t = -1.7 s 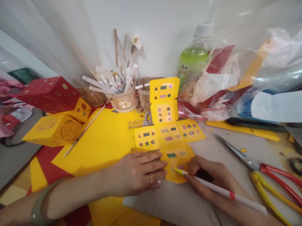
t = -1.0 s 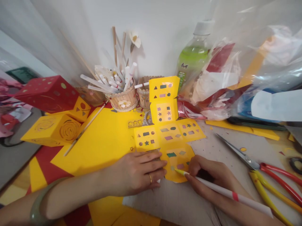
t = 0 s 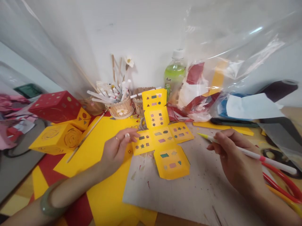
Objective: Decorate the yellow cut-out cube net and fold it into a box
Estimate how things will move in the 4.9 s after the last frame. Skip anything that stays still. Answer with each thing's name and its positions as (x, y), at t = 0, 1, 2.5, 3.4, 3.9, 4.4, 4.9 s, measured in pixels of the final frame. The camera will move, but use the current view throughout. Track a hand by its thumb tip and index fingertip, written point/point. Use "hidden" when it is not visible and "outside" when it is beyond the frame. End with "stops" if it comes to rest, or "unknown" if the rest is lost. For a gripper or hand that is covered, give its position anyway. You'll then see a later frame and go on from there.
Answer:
yellow cut-out cube net: (163, 136) (164, 142) (158, 157) stops
white marker with red band and yellow-green tip: (245, 153) (241, 150) (212, 159) (213, 157) stops
left hand: (127, 136)/(135, 131) (138, 142)/(138, 142) (143, 150)/(136, 154) stops
right hand: (213, 131)/(215, 140) (205, 135)/(215, 151) (185, 154)/(194, 158) (186, 152)/(195, 157) (188, 152)/(197, 157) stops

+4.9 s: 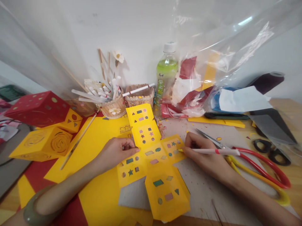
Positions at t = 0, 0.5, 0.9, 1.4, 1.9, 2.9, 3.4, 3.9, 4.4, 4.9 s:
white marker with red band and yellow-green tip: (209, 151) (209, 151) (207, 154) (209, 153) (209, 153) (207, 156) (206, 156) (207, 156) (209, 153) (210, 152)
right hand: (185, 147)/(193, 151) (185, 147)/(193, 152) (183, 150)/(191, 155) (183, 150)/(191, 154) (183, 150)/(191, 154) (181, 149)/(189, 154) (179, 148)/(187, 154) (182, 149)/(189, 153) (183, 147)/(191, 153) (184, 146)/(193, 152)

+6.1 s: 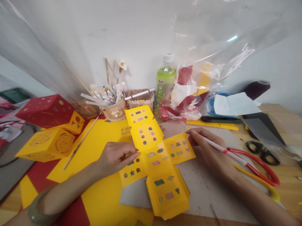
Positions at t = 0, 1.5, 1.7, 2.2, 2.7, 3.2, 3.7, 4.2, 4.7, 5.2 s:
white marker with red band and yellow-green tip: (218, 147) (207, 150) stops
right hand: (193, 131)/(188, 137) (185, 145)/(192, 150) (185, 145)/(192, 150) (185, 146)/(192, 150) (186, 145)/(193, 149) (185, 144)/(193, 148) (186, 143)/(194, 148) (186, 145)/(193, 149) stops

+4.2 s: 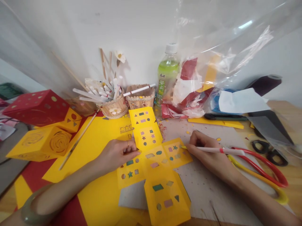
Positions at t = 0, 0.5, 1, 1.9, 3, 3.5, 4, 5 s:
white marker with red band and yellow-green tip: (214, 150) (212, 150) (213, 150) (224, 147) (222, 145) (174, 168) stops
left hand: (137, 152)/(130, 157) (137, 152)/(130, 157) (137, 152)/(131, 157) (137, 152)/(130, 156) (141, 153)/(137, 156) (147, 152)/(140, 155) stops
right hand: (188, 144)/(197, 149) (187, 144)/(195, 148) (187, 144)/(195, 149) (192, 139)/(202, 145) (194, 134)/(191, 136) (153, 161)/(163, 167) stops

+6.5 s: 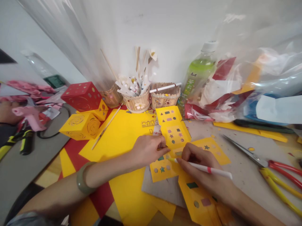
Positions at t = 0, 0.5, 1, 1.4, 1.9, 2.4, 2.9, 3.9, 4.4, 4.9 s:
yellow cut-out cube net: (180, 156) (185, 158) stops
white marker with red band and yellow-green tip: (201, 167) (218, 165) (193, 183) (194, 183) (194, 180) (192, 180) (192, 180) (192, 180) (194, 181) (217, 173)
left hand: (168, 149)/(162, 150) (162, 150)/(166, 150) (166, 152)/(165, 149) stops
right hand: (180, 156)/(190, 166) (185, 152)/(198, 162) (173, 174)/(180, 182) (175, 173)/(183, 183) (174, 172)/(183, 180) (173, 171)/(182, 180) (173, 172)/(182, 182) (173, 171)/(182, 181) (175, 172)/(184, 182) (190, 162)/(202, 172)

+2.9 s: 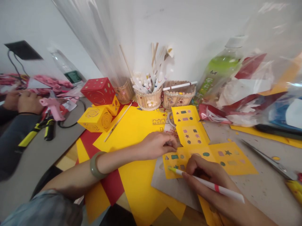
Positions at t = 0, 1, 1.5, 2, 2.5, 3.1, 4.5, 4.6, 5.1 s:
yellow cut-out cube net: (200, 158) (200, 157) (200, 157) (200, 159) (202, 159) (204, 166) stops
white marker with red band and yellow-green tip: (206, 183) (207, 183) (209, 184) (236, 179) (283, 164) (237, 156) (220, 154) stops
left hand: (175, 150)/(176, 151) (176, 150)/(176, 151) (175, 150)/(176, 151) (176, 150)/(175, 152) (175, 151)/(174, 149) (176, 157)/(184, 151) (176, 156)/(186, 154) stops
right hand: (185, 172)/(195, 184) (185, 171)/(195, 183) (187, 173)/(198, 183) (204, 164)/(218, 176) (247, 140)/(249, 163) (209, 144)/(223, 155) (199, 144)/(208, 152) stops

